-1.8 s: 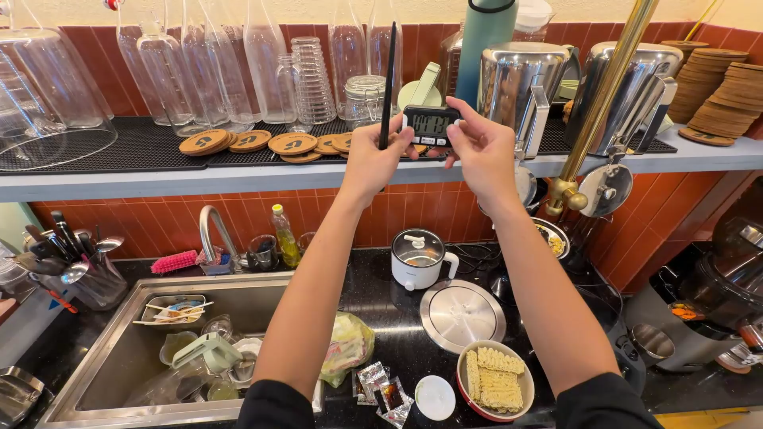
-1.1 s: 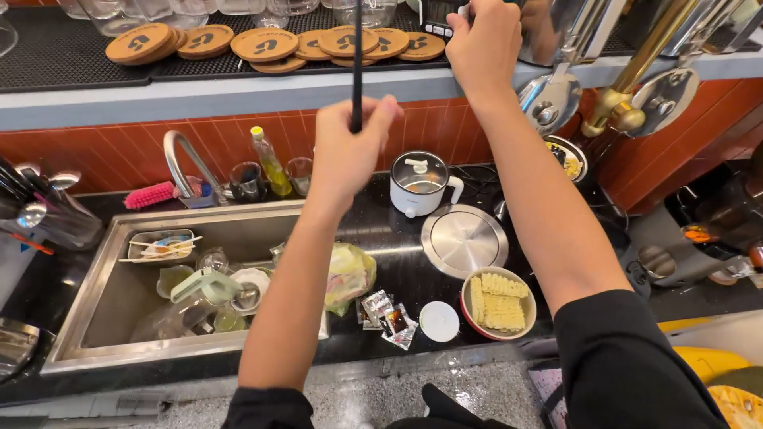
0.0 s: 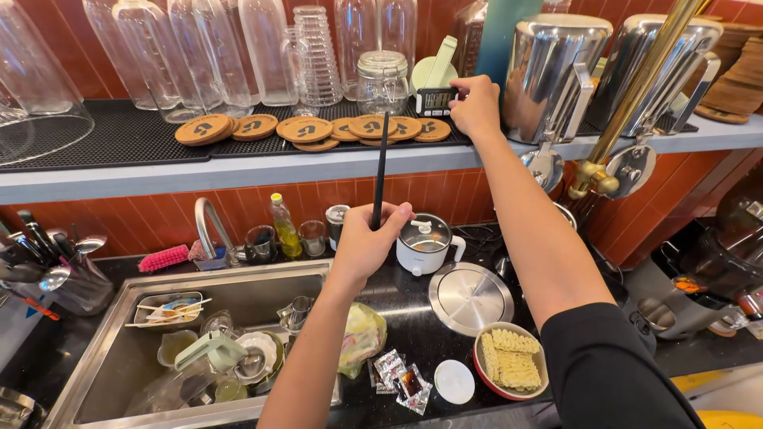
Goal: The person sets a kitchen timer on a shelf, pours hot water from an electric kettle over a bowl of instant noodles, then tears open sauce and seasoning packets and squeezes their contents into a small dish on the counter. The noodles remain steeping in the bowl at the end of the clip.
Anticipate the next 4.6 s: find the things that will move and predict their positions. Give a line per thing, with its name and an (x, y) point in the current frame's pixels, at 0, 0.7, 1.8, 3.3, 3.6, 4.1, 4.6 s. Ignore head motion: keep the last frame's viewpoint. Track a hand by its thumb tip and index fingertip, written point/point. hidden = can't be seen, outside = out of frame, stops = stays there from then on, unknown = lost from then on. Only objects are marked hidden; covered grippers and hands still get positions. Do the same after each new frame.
pair of black chopsticks: (381, 173) (470, 341) (447, 378) (454, 375) stops
black electric kettle: (609, 317) (609, 317) (609, 317) (584, 321) (599, 337) (614, 360) (614, 367)
red bowl of instant noodles: (510, 360) (510, 360) (510, 360) (510, 360) (501, 353) (518, 350) (527, 350)
left hand: (407, 207)/(413, 220) (457, 385)/(469, 393) outside (488, 422)/(450, 402) (479, 409)/(448, 389) (501, 402)/(468, 384) (508, 422)/(490, 390)
right hand: (453, 104)/(452, 82) (464, 388)/(457, 361) outside (653, 367)/(638, 381) (678, 383)/(662, 399) (704, 400)/(687, 412) (685, 376)/(687, 403)

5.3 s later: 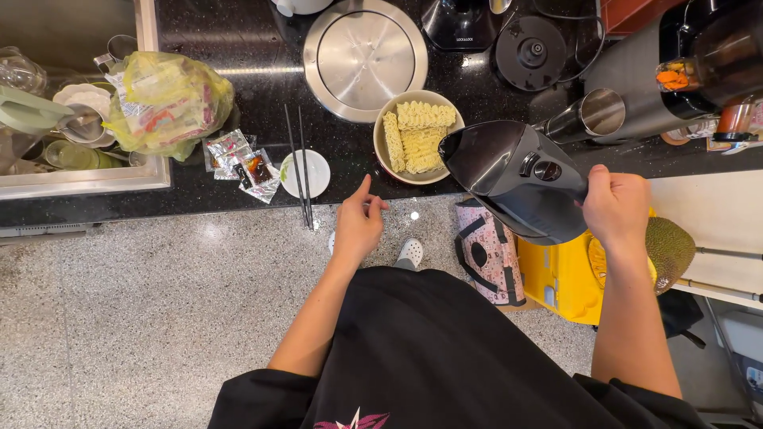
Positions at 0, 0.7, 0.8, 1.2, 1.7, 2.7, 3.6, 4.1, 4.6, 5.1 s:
left hand: (377, 200)/(367, 172) (387, 200)/(374, 175) (389, 202)/(378, 180) (402, 230)/(400, 242) (413, 264)/(402, 273) (418, 271)/(407, 280) stops
right hand: (596, 164)/(590, 199) (593, 163)/(584, 199) (593, 162)/(585, 198) (590, 163)/(580, 195) (590, 158)/(581, 196) (610, 154)/(594, 189) (622, 160)/(605, 192) (619, 165)/(601, 193) (615, 166)/(599, 198) (604, 164)/(590, 196)

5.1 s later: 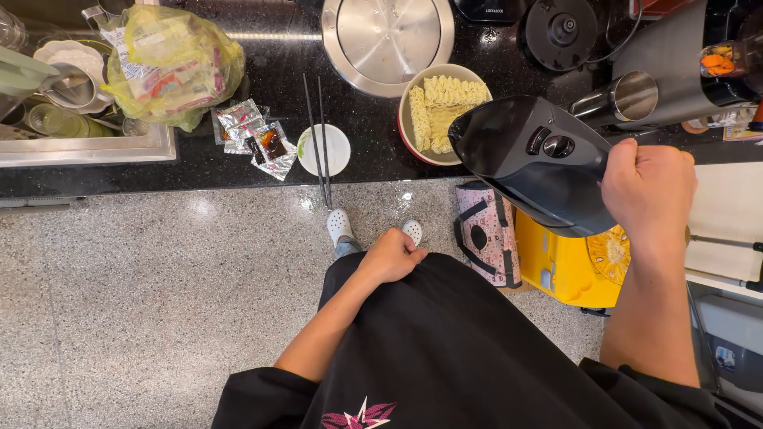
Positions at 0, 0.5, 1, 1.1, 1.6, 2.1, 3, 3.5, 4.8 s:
black electric kettle: (534, 163) (529, 160) (527, 157) (527, 155) (531, 147) (545, 143) (555, 149) (570, 112) (561, 63)
left hand: (426, 253)/(409, 263) (423, 252)/(410, 263) (423, 252)/(410, 263) (423, 252)/(410, 262) (423, 252)/(410, 262) (425, 252)/(412, 262) (431, 234)/(419, 246) (436, 201)/(432, 214) (365, 206)/(356, 215)
right hand: (630, 146)/(610, 180) (625, 142)/(606, 176) (625, 138)/(606, 172) (625, 137)/(607, 172) (629, 131)/(609, 167) (646, 131)/(623, 164) (651, 162)/(634, 190) (650, 160)/(627, 165) (619, 132)/(595, 126)

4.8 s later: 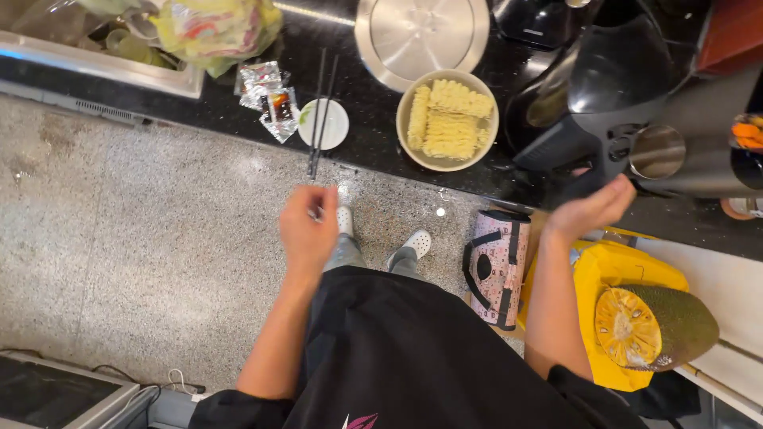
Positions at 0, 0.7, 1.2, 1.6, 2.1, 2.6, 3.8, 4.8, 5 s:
pair of black chopsticks: (321, 116) (310, 103) (300, 102) (277, 92) (300, 106) (389, 102) (429, 100) (439, 118) (439, 118)
left hand: (338, 190)/(329, 196) (305, 156)/(317, 166) (298, 158)/(308, 170) (241, 135)/(240, 136) (252, 108)/(248, 105) (326, 133)/(328, 133) (401, 121)/(408, 90) (322, 108)/(312, 115) (300, 120)/(288, 127)
right hand: (623, 184)/(602, 173) (403, 229)/(410, 218) (351, 224)/(347, 222) (278, 164)/(284, 170) (288, 155)/(280, 162) (361, 156)/(354, 159) (408, 138)/(391, 141) (389, 186)/(361, 203) (413, 156)/(393, 162)

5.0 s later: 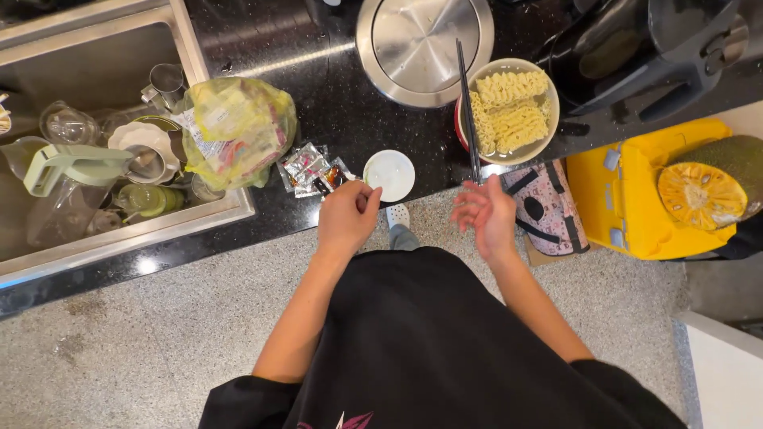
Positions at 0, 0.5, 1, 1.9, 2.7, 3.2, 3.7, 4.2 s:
dark sauce packet: (333, 178) (333, 178) (332, 184) (334, 221) (216, 385) (131, 378) (27, 360) outside
left hand: (379, 193)/(368, 203) (345, 210)/(328, 223) (310, 203)/(289, 178) (281, 266)/(281, 264) outside outside outside outside
right hand: (497, 179)/(467, 186) (462, 206)/(439, 222) (379, 220)/(378, 233) (300, 235)/(299, 234) outside outside outside outside

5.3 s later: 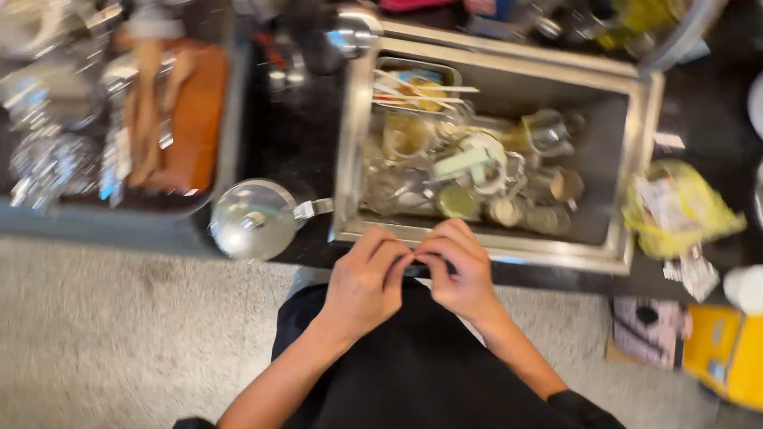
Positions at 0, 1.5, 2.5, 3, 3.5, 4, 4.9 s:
dark sauce packet: (415, 267) (118, 349) (78, 330) (82, 311) (103, 292) outside outside
left hand: (403, 256)/(400, 250) (103, 345)/(96, 348) (68, 319)/(58, 319) (71, 303)/(64, 300) (115, 292)/(109, 288) outside outside
right hand: (419, 254)/(419, 252) (214, 236)/(227, 194) (164, 152)/(159, 108) (166, 133)/(180, 102) (96, 293)/(105, 272) outside outside

